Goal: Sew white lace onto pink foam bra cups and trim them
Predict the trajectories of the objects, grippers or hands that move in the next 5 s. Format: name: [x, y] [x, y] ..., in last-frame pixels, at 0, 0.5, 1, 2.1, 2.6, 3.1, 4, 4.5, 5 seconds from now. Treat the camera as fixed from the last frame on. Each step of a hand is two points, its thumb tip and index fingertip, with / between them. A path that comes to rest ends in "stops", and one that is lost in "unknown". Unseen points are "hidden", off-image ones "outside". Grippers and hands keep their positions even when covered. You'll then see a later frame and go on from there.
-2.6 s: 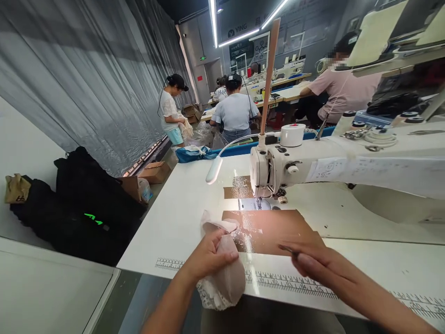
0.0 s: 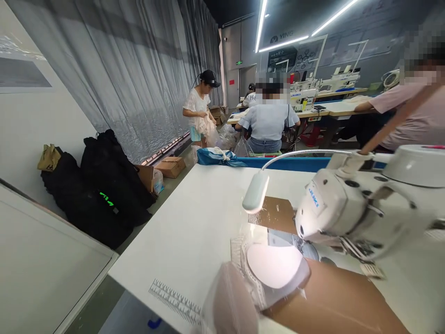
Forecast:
pink foam bra cup with white lace: [273, 267] [273, 267] [273, 267] outside outside outside outside outside outside
pink foam bra cup with white lace: [229, 302] [229, 302] [230, 286] [183, 251] stops

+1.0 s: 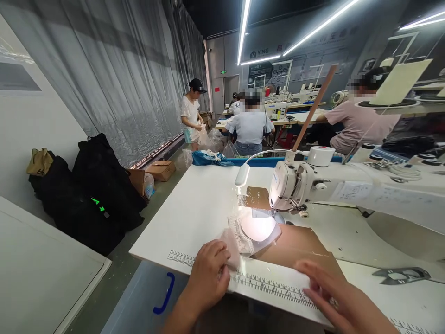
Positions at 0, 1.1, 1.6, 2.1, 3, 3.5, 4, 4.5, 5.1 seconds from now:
pink foam bra cup with white lace: [256, 228] [288, 271] [292, 275] [296, 278] [275, 305] [265, 326] outside [301, 305] [334, 300]
pink foam bra cup with white lace: [228, 250] [191, 229] stops
left hand: [223, 269]/[234, 260] [259, 235]/[261, 253] [298, 295]/[287, 248] [253, 273]/[257, 286] [260, 275]/[266, 270] unknown
right hand: [304, 290]/[292, 268] [303, 270]/[278, 260] unknown

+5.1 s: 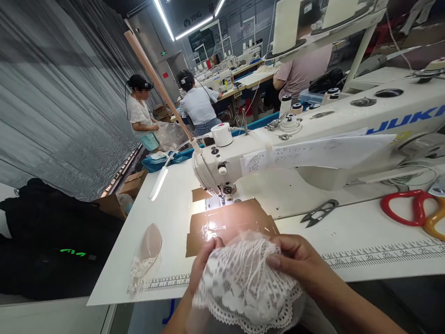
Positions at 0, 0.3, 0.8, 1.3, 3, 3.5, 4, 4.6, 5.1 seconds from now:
pink foam bra cup with white lace: [249, 281] [231, 261] [220, 294] [216, 288] [220, 248] [221, 245] [215, 245] [213, 281] [216, 272]
left hand: [213, 240]/[221, 257] [221, 273]/[230, 244] [186, 325]/[191, 273] [212, 293]/[216, 276] [212, 260]/[214, 235] [208, 262]/[212, 242] [215, 269]/[211, 233] [209, 269]/[209, 265] [209, 257]/[211, 258]
right hand: [267, 260]/[273, 267] [238, 267]/[240, 268] [218, 289]/[225, 280] [214, 270]/[227, 280] unknown

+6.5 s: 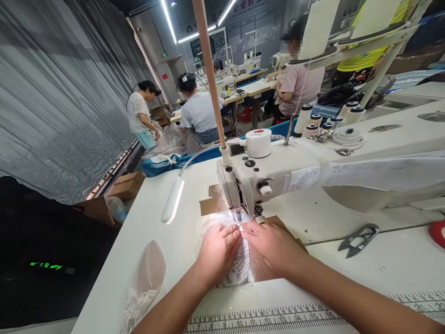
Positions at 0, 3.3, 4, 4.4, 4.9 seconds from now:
pink foam bra cup with white lace: [233, 249] [217, 240] [213, 224] [210, 219] [159, 275]
left hand: [240, 240]/[246, 233] [230, 233]/[242, 223] [230, 230]/[241, 220] [229, 227]/[235, 214] [188, 235]/[187, 220]
right hand: [258, 241]/[247, 241] [297, 276]/[309, 280] [252, 232]/[240, 231] [254, 232]/[239, 229] [251, 231]/[242, 228]

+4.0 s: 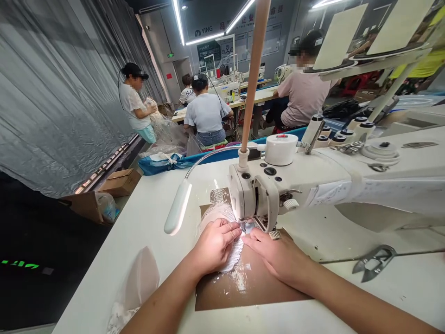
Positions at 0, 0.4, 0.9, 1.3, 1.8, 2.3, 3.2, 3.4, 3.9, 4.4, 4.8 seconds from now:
pink foam bra cup with white lace: [222, 237] [220, 230] [164, 299] [130, 314] stops
pink foam bra cup with white lace: [140, 281] [140, 281] [140, 281] [131, 324] outside outside outside outside outside outside outside
left hand: [233, 241]/[245, 231] [233, 237]/[239, 223] [187, 244]/[187, 227] [102, 324]/[113, 323] [212, 295]/[211, 279] outside/[207, 274] outside/[239, 314] outside [202, 317]/[229, 308] outside outside
right hand: [258, 245]/[244, 242] [260, 245]/[243, 240] [257, 244]/[246, 239] [249, 257]/[240, 243] unknown

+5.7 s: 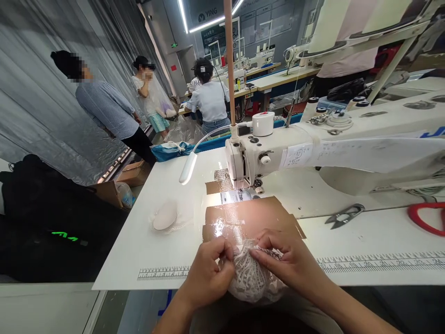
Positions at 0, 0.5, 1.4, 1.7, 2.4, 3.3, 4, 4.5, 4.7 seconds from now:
pink foam bra cup with white lace: [252, 276] [253, 281] [269, 266] [263, 252] [263, 252] [263, 249] [260, 248] [258, 256] [267, 280]
left hand: [230, 263]/[229, 263] [248, 262]/[244, 255] [252, 277]/[261, 265] [235, 256]/[242, 276] [241, 259]/[248, 269] [234, 256]/[239, 248] [231, 252]/[235, 236] [239, 260]/[235, 235] [234, 257]/[227, 226]

